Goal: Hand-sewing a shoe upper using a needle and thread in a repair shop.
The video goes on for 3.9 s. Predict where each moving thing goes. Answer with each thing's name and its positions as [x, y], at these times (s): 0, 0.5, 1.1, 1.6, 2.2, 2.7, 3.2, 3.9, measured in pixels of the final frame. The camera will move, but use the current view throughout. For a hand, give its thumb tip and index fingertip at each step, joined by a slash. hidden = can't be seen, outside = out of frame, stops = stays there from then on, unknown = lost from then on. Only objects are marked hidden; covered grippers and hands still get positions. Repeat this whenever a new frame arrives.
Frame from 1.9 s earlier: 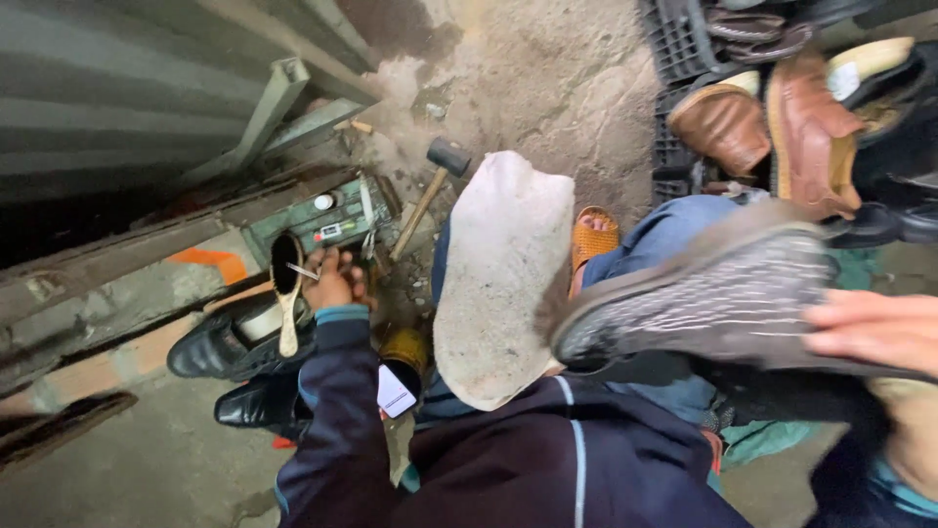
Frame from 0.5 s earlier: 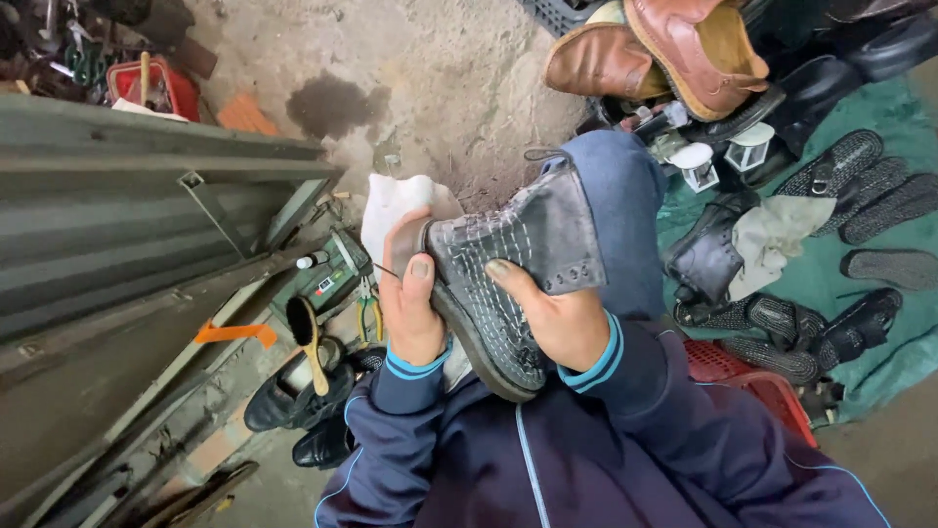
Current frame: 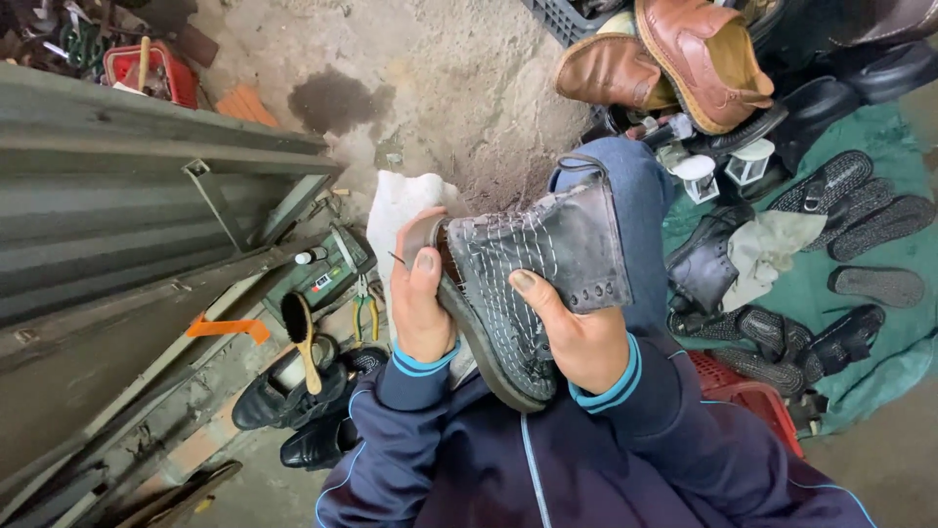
black boot with white stitching: [513, 282] [464, 271] [462, 309] [529, 283] [535, 281] [536, 266] [467, 299] [520, 268]
wooden-handled sewing awl: [403, 264] [364, 300] [337, 342] [412, 323] [420, 324] [425, 324] [429, 324] [435, 324]
left hand: [427, 249]/[437, 207] [388, 298]/[385, 213] [370, 355]/[387, 279] [442, 306]/[450, 263] [462, 320]/[462, 272] [463, 326]/[462, 276] [377, 289]/[425, 318] [473, 305]/[466, 272]
right hand: [528, 270]/[545, 210] [514, 405]/[474, 303] [579, 318]/[520, 287] [492, 291]/[497, 265] [496, 300]/[500, 285] [506, 292]/[507, 282] [543, 388]/[504, 342] [504, 265]/[518, 216]

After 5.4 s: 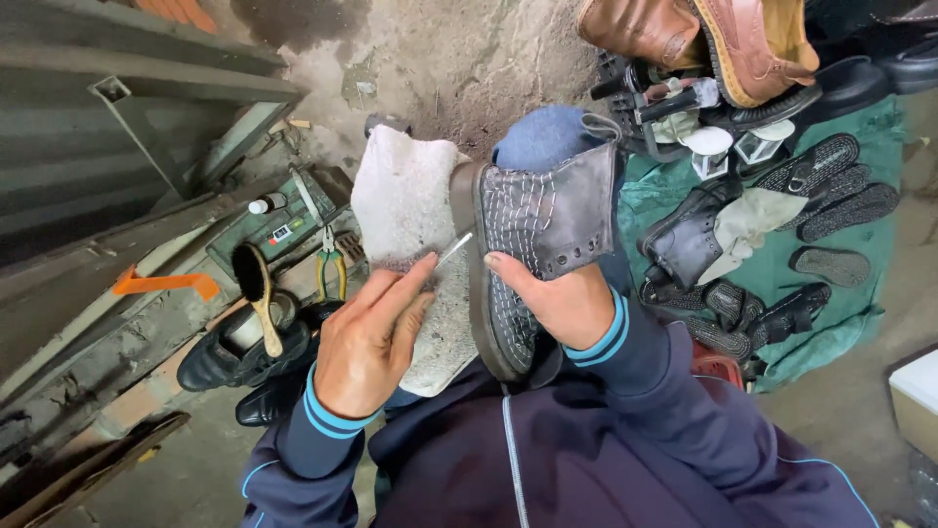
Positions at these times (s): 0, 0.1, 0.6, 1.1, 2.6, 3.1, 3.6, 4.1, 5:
black boot with white stitching: [525, 246] [524, 241] [522, 232] [521, 234] [506, 235] [514, 227] stops
wooden-handled sewing awl: [437, 264] [443, 253] [448, 232] [454, 230] hidden hidden hidden hidden [456, 218]
left hand: [429, 298]/[434, 263] [423, 290]/[442, 259] [423, 275]/[445, 235] [406, 280]/[449, 233] [411, 280]/[446, 232] [412, 270]/[456, 223] [415, 260]/[464, 220] [423, 258]/[460, 219] [416, 242]/[449, 232]
right hand: [493, 248]/[521, 185] [489, 244]/[524, 184] [488, 250]/[510, 202] [487, 255]/[507, 201] [484, 251]/[486, 209] [489, 243]/[487, 201] [473, 233]/[490, 183] [473, 247]/[491, 185] [479, 240]/[487, 198]

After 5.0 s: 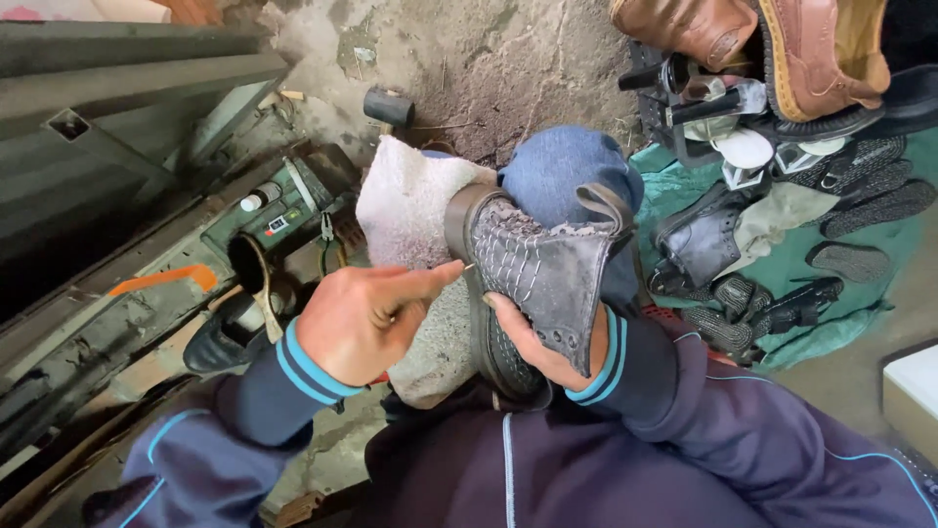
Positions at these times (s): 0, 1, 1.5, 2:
wooden-handled sewing awl: [463, 268] [445, 284] [407, 307] [414, 300]
left hand: [419, 295]/[455, 283] [438, 373]/[431, 324] unknown
right hand: [487, 291]/[498, 245] [497, 303]/[518, 255] [515, 296]/[533, 236] [516, 294]/[581, 220]

